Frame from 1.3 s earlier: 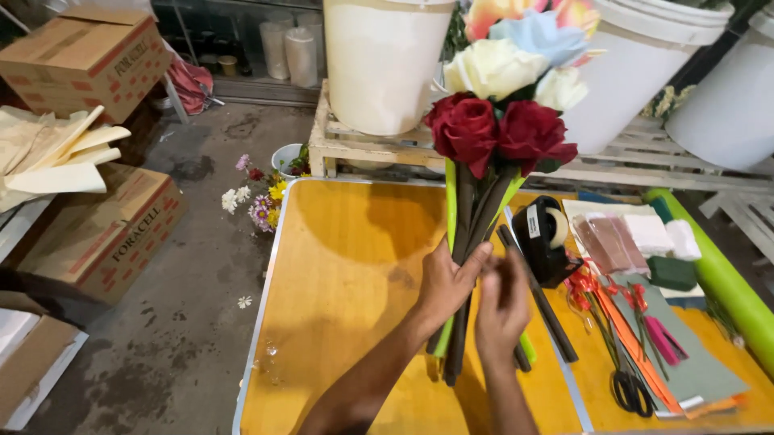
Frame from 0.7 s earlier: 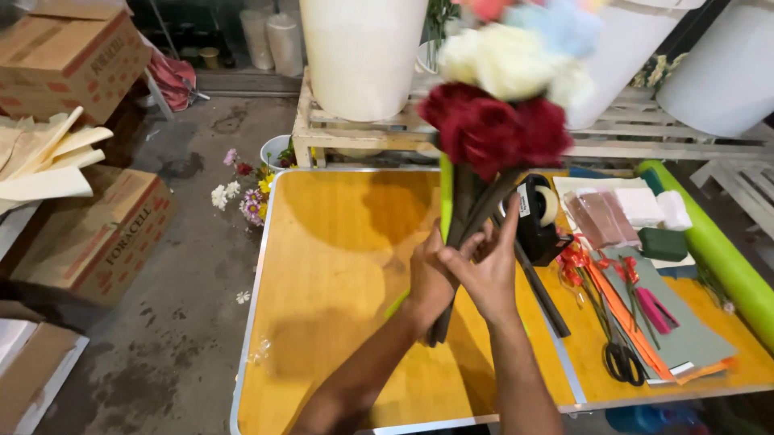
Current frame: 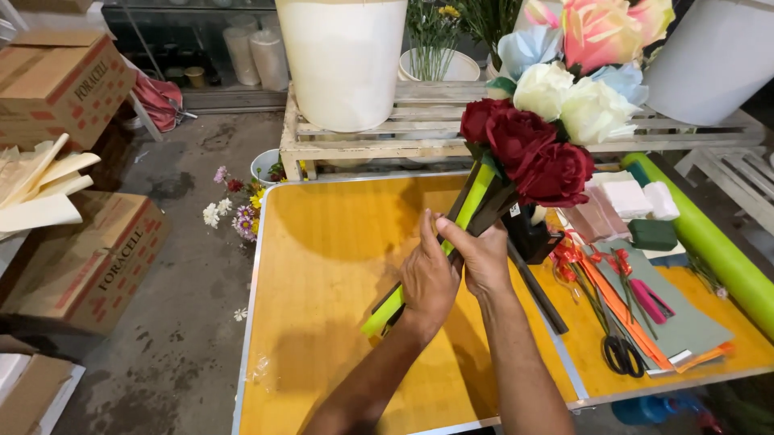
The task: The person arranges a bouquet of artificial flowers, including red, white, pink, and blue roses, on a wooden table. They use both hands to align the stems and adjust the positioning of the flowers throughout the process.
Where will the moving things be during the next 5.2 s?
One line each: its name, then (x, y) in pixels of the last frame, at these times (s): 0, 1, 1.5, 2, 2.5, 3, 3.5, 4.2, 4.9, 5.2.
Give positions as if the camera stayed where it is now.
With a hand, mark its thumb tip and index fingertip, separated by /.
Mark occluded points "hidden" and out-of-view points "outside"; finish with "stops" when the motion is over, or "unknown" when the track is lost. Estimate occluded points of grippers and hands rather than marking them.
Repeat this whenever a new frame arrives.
bouquet of artificial roses: (508, 157) (507, 154) (493, 159) (503, 164) (501, 169) (523, 175) (514, 171) (517, 164) (500, 169) (467, 170)
left hand: (460, 251)/(426, 207) (478, 275)/(472, 267) (468, 264)/(457, 255) (460, 272)/(452, 267) (468, 272)/(458, 259) (469, 276)/(464, 261) (451, 270)/(443, 250) (447, 263)/(446, 246) (488, 297)/(477, 285) (454, 320)/(455, 303)
right hand: (432, 220)/(450, 207) (454, 228)/(453, 209) (457, 223)/(498, 184) (433, 248)/(448, 221) (439, 243)/(448, 225) (460, 240)/(459, 227) (479, 204)/(490, 203) (498, 189)/(484, 200) (526, 219)/(514, 204) (487, 235)/(482, 224)

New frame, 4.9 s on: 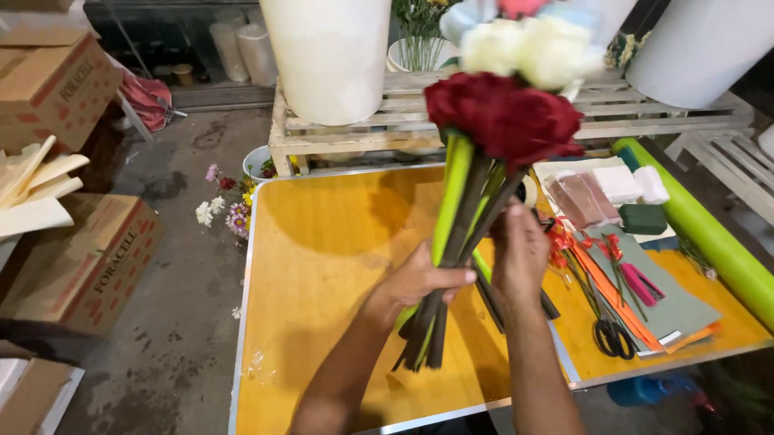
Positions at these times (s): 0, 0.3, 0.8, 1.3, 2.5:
bouquet of artificial roses: (486, 157) (453, 159) (464, 161) (466, 163) (502, 151)
left hand: (477, 282)/(466, 272) (443, 305)/(444, 290) (452, 308)/(453, 290) (475, 303)/(458, 295) (433, 252)/(427, 229)
right hand: (512, 206)/(500, 191) (475, 222)/(470, 212) (492, 214)/(495, 202) (476, 219)/(487, 210) (485, 334)/(477, 325)

